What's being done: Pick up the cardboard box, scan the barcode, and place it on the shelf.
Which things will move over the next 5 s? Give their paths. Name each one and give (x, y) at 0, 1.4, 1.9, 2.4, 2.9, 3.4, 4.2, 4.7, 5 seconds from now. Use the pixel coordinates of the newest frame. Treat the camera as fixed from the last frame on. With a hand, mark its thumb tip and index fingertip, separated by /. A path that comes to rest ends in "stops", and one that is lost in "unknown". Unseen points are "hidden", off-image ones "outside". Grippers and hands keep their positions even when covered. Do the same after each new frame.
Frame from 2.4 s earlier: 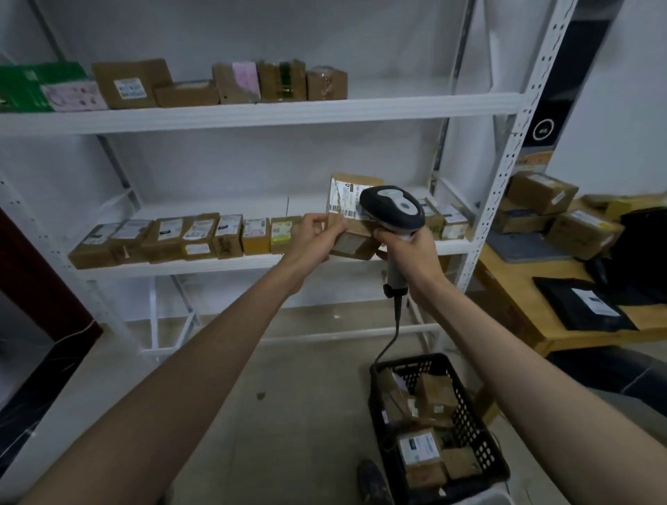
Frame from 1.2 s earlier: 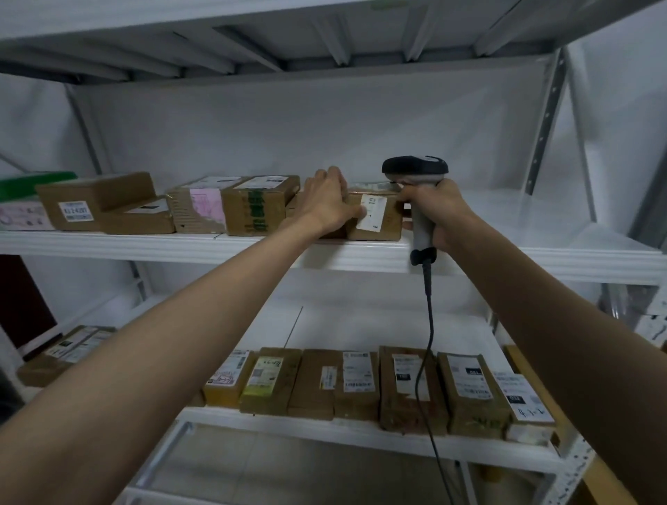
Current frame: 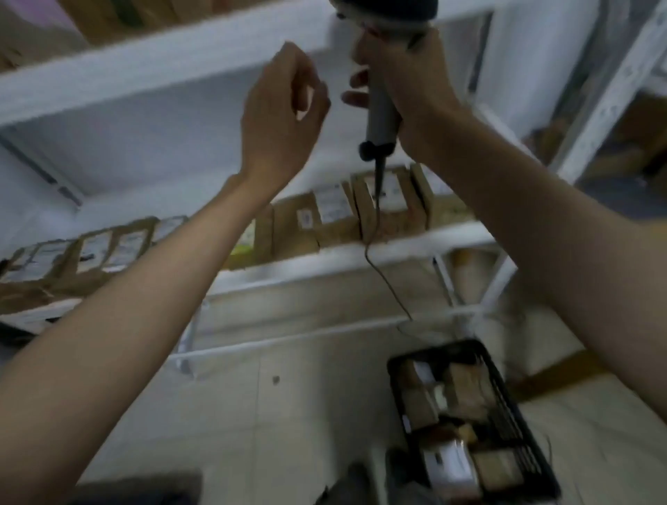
handheld barcode scanner: (386, 57) outside outside outside outside (457, 484) outside (109, 483) (121, 440)
yellow-taped cardboard box marked 4-3-9: (450, 469) (446, 466) (441, 457) (449, 482) (452, 476) (403, 438) (231, 359) (150, 275) (151, 255)
left hand: (309, 83)/(305, 92) (444, 484)/(442, 472) (438, 476)/(437, 449) (447, 490)/(438, 470) (449, 494)/(440, 457) (394, 490)/(375, 435) (190, 466)/(138, 419) (112, 376)/(33, 328) (115, 349)/(23, 298)
right hand: (356, 63)/(360, 49) outside (451, 504)/(456, 503) outside outside (434, 486)/(438, 464) outside (76, 503)/(38, 485) (98, 476)/(47, 443)

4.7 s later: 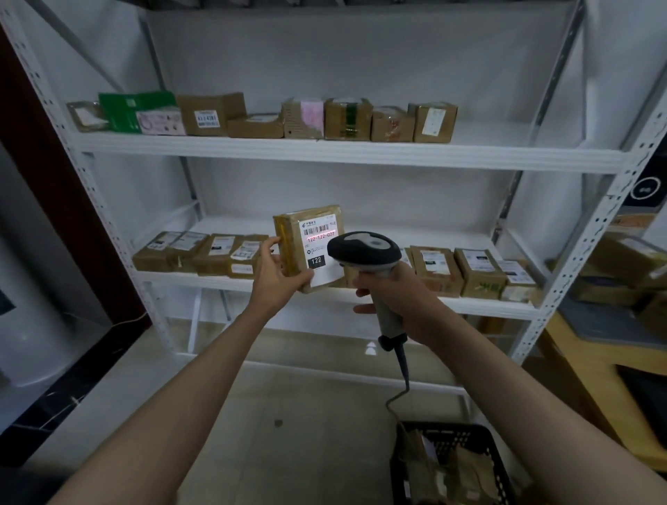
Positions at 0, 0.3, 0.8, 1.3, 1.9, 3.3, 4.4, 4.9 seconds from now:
handheld barcode scanner: (373, 271) (389, 252) (469, 205) (562, 143) (557, 93) (506, 119) (550, 410) outside
yellow-taped cardboard box marked 4-3-9: (312, 247) (324, 234) (388, 200) (495, 129) (508, 99) (476, 117) hidden hidden
left hand: (312, 274)/(283, 242) (326, 258)/(295, 224) (383, 220)/(353, 187) (481, 138)/(453, 127) (502, 120)/(485, 95) (467, 125)/(462, 97) (488, 397)/(485, 394) outside
right hand: (351, 280)/(352, 263) (369, 268)/(367, 246) (446, 218)/(446, 201) (535, 152)/(540, 138) (536, 98)/(548, 85) (490, 128)/(495, 118) (529, 409)/(535, 406) outside

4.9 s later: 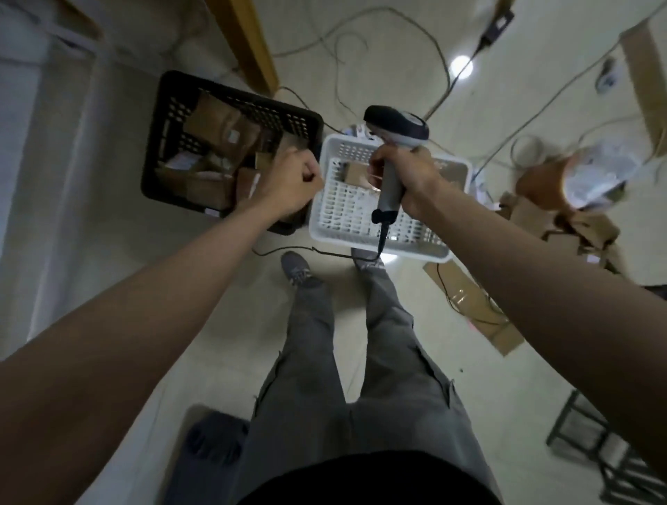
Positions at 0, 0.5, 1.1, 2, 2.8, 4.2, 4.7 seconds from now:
handheld barcode scanner: (394, 148) (417, 215) (409, 215) (418, 227) (410, 211) hidden hidden
long cardboard box: (361, 175) (361, 175) (382, 180) (382, 187) (374, 208) outside hidden
left hand: (316, 180)/(316, 178) (374, 219)/(370, 211) (379, 208)/(380, 187) (377, 208)/(365, 181) (361, 202)/(352, 210) outside unknown
right hand: (376, 165)/(375, 159) (403, 218)/(405, 213) (399, 213)/(399, 212) (408, 222)/(407, 222) (394, 210)/(389, 210) unknown

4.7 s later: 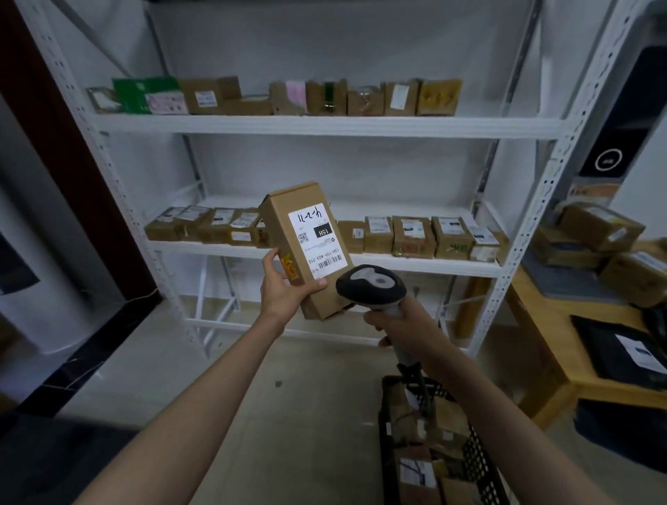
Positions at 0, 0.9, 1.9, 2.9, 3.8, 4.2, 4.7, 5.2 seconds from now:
handheld barcode scanner: (378, 302) (395, 214) (536, 74) (523, 77) (518, 88) (496, 159) (500, 334) (450, 437)
long cardboard box: (307, 250) (333, 201) (495, 74) (483, 94) (481, 91) (479, 99) stops
left hand: (326, 281)/(282, 248) (325, 219)/(300, 195) (489, 111)/(478, 66) (485, 98)/(470, 77) (474, 103)/(468, 66) (472, 155)/(473, 147) (469, 314)/(469, 310) (410, 413)/(408, 399)
right hand: (363, 314)/(367, 298) (375, 214)/(384, 205) (519, 77)/(530, 67) (508, 78)/(508, 78) (508, 90)/(515, 84) (491, 168)/(494, 162) (494, 337)/(495, 338) (443, 438)/(444, 438)

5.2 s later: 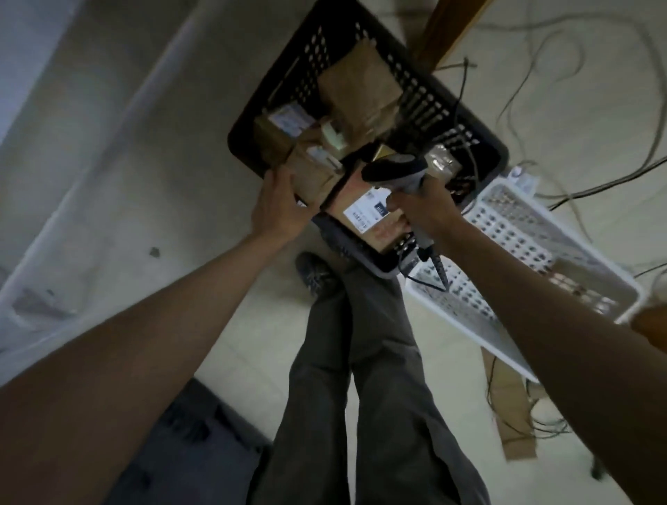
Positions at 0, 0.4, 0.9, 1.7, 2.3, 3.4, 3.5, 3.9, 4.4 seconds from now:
handheld barcode scanner: (403, 187) (370, 196) (376, 187) (362, 181) (202, 117) hidden hidden hidden hidden
taped cardboard box with 15H label: (313, 171) (316, 168) (314, 166) (308, 210) (11, 175) hidden hidden hidden hidden
left hand: (318, 204)/(294, 178) (337, 195)/(302, 148) (333, 195)/(296, 148) (318, 248)/(257, 209) outside unknown
right hand: (394, 202)/(396, 199) (359, 208)/(362, 205) (367, 196)/(366, 200) (346, 196)/(353, 190) (181, 189)/(176, 131) unknown

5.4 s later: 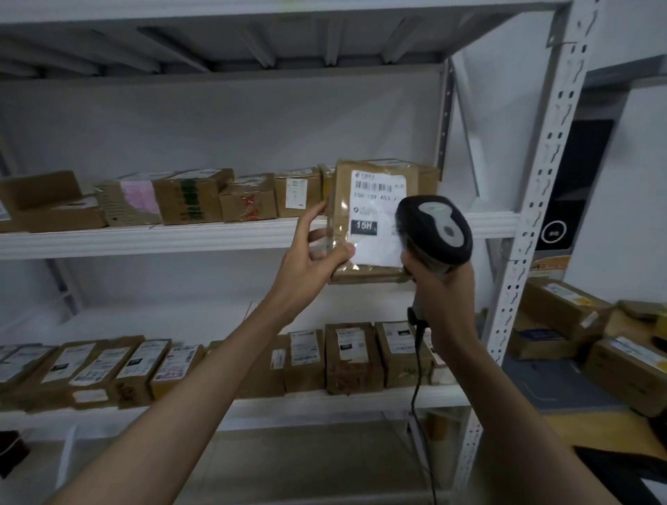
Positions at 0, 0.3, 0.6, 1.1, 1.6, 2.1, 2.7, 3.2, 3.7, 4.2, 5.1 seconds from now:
handheld barcode scanner: (432, 245) (532, 155) (581, 97) (533, 153) (499, 175) (486, 200) (458, 445) outside outside outside outside
taped cardboard box with 15H label: (373, 221) (446, 129) (492, 107) (476, 177) (463, 183) (471, 177) hidden hidden hidden hidden hidden
left hand: (349, 245)/(327, 202) (426, 151)/(399, 125) (496, 118)/(451, 111) (474, 191)/(453, 153) (459, 181)/(446, 160) (451, 186)/(445, 159) (420, 434)/(413, 444) outside outside outside outside
right hand: (404, 257)/(420, 235) (488, 159)/(540, 136) (540, 102)/(589, 83) (511, 159)/(540, 151) (483, 189)/(503, 173) (468, 215)/(478, 199) (450, 459)/(454, 455) outside outside outside outside

